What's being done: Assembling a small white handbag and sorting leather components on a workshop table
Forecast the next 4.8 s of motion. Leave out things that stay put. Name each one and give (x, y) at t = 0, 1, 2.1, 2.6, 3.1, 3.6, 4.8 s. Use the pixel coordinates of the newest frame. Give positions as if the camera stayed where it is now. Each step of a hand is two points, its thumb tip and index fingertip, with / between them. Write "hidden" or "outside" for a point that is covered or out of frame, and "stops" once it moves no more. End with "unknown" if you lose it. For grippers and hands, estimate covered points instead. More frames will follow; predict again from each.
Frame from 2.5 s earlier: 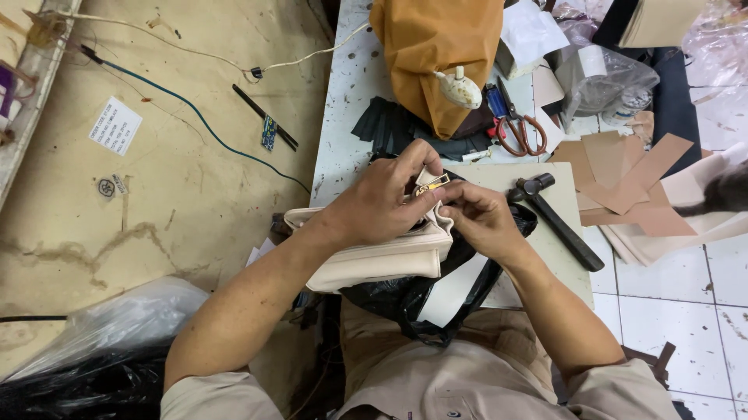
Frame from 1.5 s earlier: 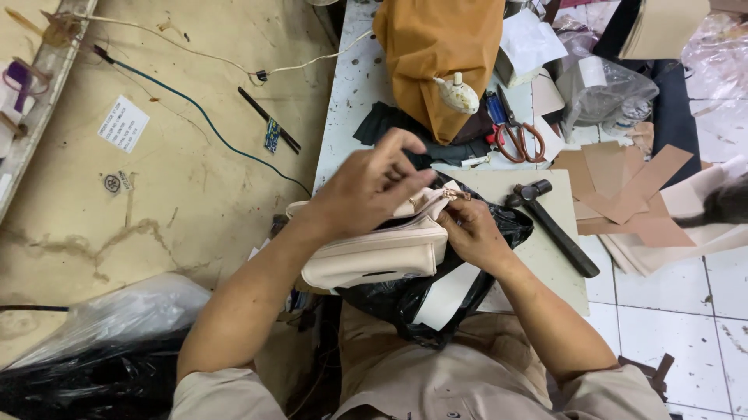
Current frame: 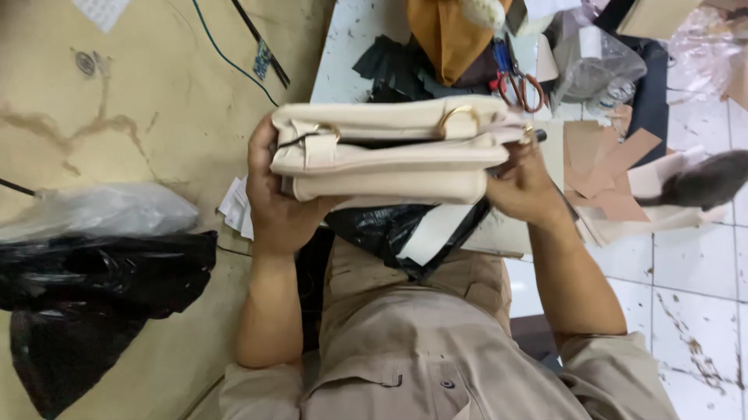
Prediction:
cream white handbag: (392, 152) (482, 221) (539, 170) (570, 160) (554, 177) (558, 177) (570, 181)
black plastic bag with white pieces: (403, 233) (403, 233) (384, 161) (396, 165) (394, 169) (387, 158) (387, 158)
left hand: (357, 195)/(278, 117) (434, 234)/(406, 156) (432, 251)/(437, 239) (433, 238)/(430, 212) (424, 229)/(432, 221) (485, 200)/(465, 178) (550, 155)/(523, 119)
right hand: (465, 169)/(468, 148) (531, 299)/(545, 211) (578, 210)/(630, 180) (597, 218)/(662, 201) (554, 241)/(643, 196) (548, 247)/(639, 192) (587, 236)/(655, 194)

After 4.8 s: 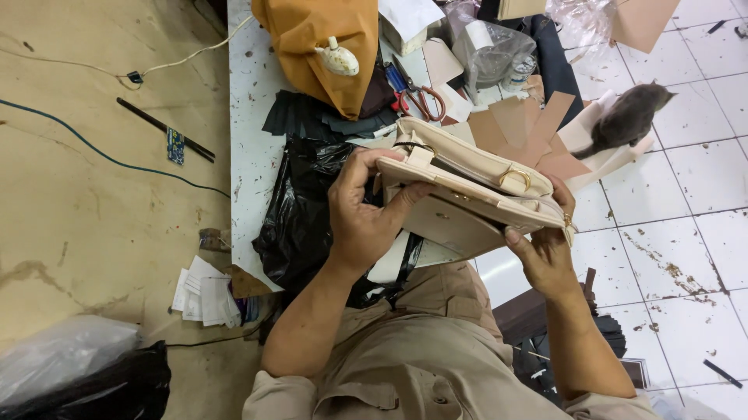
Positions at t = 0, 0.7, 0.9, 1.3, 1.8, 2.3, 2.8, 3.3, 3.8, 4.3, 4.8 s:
left hand: (430, 186)/(396, 161) (392, 222)/(374, 185) (400, 210)/(377, 175) (407, 192)/(369, 142) (415, 192)/(380, 140) (415, 196)/(382, 148) (414, 196)/(381, 152) (414, 198)/(381, 154) (412, 203)/(380, 157) stops
right hand: (511, 230)/(554, 175) (520, 234)/(557, 177) (522, 234)/(558, 175) (509, 253)/(549, 177) (483, 244)/(536, 185) (484, 245)/(551, 182) (476, 240)/(550, 175) (480, 242)/(558, 178) (474, 247)/(544, 182) stops

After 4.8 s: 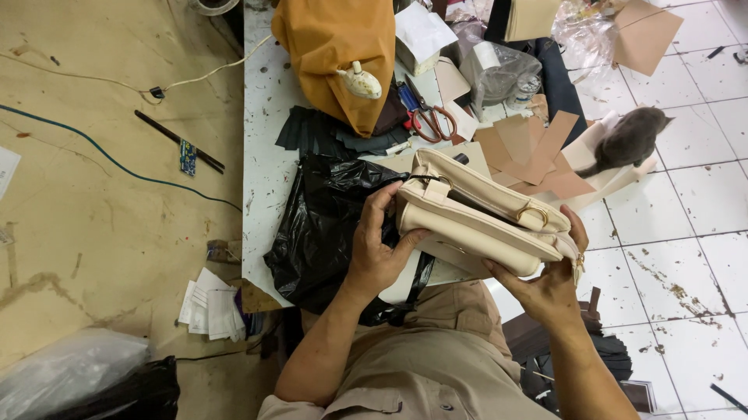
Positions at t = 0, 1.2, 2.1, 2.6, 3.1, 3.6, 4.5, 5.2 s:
cream white handbag: (485, 216) (475, 224) (540, 211) (534, 210) (524, 212) (521, 212) (599, 206) (490, 165)
black plastic bag with white pieces: (327, 233) (327, 233) (344, 233) (343, 227) (347, 229) (343, 226) (377, 252) (438, 403)
left hand: (427, 231)/(397, 183) (417, 240)/(383, 195) (368, 301)/(381, 285) (343, 285)/(348, 271) (425, 334)/(409, 277) (392, 296)/(381, 250) (349, 306)/(331, 266) (381, 401)/(390, 369)
right hand: (488, 270)/(555, 213) (491, 277)/(551, 224) (571, 245)/(658, 257) (562, 245)/(643, 251) (544, 247)/(616, 244) (541, 251)/(609, 247) (634, 253)/(725, 265) (531, 195)/(614, 182)

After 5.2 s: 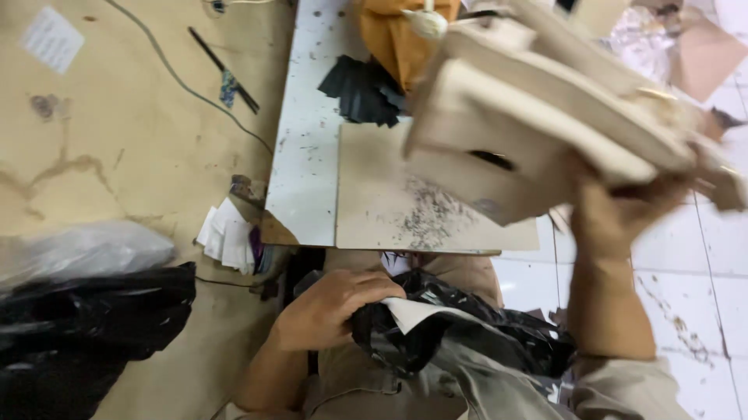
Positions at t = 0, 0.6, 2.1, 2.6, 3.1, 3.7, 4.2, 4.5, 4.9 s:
cream white handbag: (549, 117) (284, 44) (275, 103) stops
black plastic bag with white pieces: (450, 333) (372, 244) (346, 211) (369, 219) (371, 223) stops
red-handled scissors: (479, 87) (479, 87) (479, 87) (479, 87) (481, 77) (483, 73) stops
left hand: (395, 321)/(409, 295) (299, 250)/(308, 232) (312, 183)/(309, 161) (356, 177)/(355, 158) (355, 180)/(357, 163) (361, 183)/(357, 160) (357, 185)/(358, 160) stops
right hand: (584, 154)/(682, 141) (290, 32)/outside (452, 68)/(459, 59) (444, 63)/(454, 59) (481, 87)/(483, 72) (454, 61)/(457, 59) (439, 83)/(441, 71) (443, 70)/(445, 62) (485, 64)/(471, 54)

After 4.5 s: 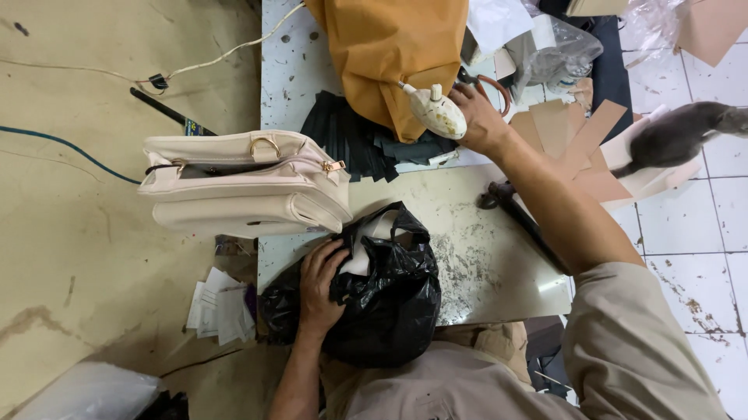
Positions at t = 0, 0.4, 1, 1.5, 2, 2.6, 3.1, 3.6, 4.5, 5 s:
black plastic bag with white pieces: (376, 289) (372, 285) (349, 286) (392, 272) stops
stack of dark brown leather pieces: hidden (474, 123) (566, 270) (595, 380) outside outside stops
bunch of black leather strips: hidden hidden (663, 259) (663, 259) (663, 259) (663, 259) (663, 259) (663, 259) (536, 205) (477, 180)
left hand: (353, 274)/(348, 249) (354, 275)/(350, 250) (485, 343)/(485, 308) (629, 386)/(633, 375) outside outside outside/(612, 418) (521, 395)/(534, 364) (441, 272)/(444, 252) (481, 231)/(460, 208)
right hand: (438, 118)/(439, 105) (490, 122)/(472, 110) (604, 298)/(601, 277) outside/(661, 408) outside outside (567, 419)/outside (576, 279)/(581, 274) (445, 121)/(450, 122) (472, 188)/(470, 180)

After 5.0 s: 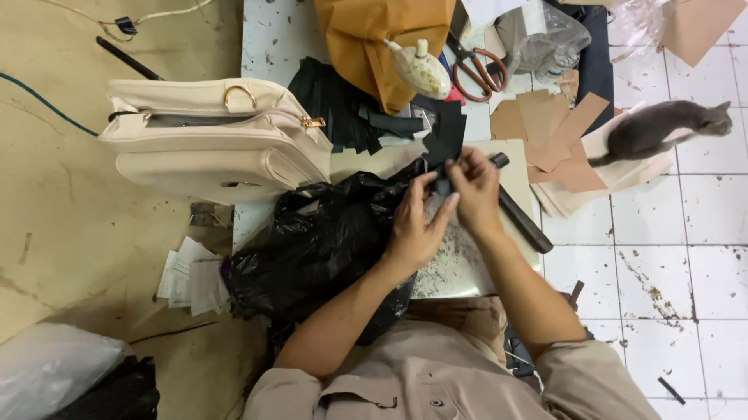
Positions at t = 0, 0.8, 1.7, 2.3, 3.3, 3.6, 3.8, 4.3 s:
bunch of black leather strips: (444, 131) (515, 202) (573, 252) outside hidden hidden hidden hidden
dark green leather strip: (439, 182) (437, 206) (454, 251) outside (531, 347) (467, 297) (420, 273) (387, 246)
left hand: (454, 200)/(435, 177) (450, 200)/(440, 198) (466, 211)/(469, 220) outside (548, 330)/(546, 330) (483, 274)/(487, 278) (431, 251)/(438, 254) (393, 228)/(403, 231)
right hand: (448, 160)/(447, 152) (471, 196)/(469, 186) (515, 255)/(512, 236) outside (605, 377)/(600, 381) (558, 308)/(548, 307) (496, 218)/(496, 207) (429, 94)/(431, 94)

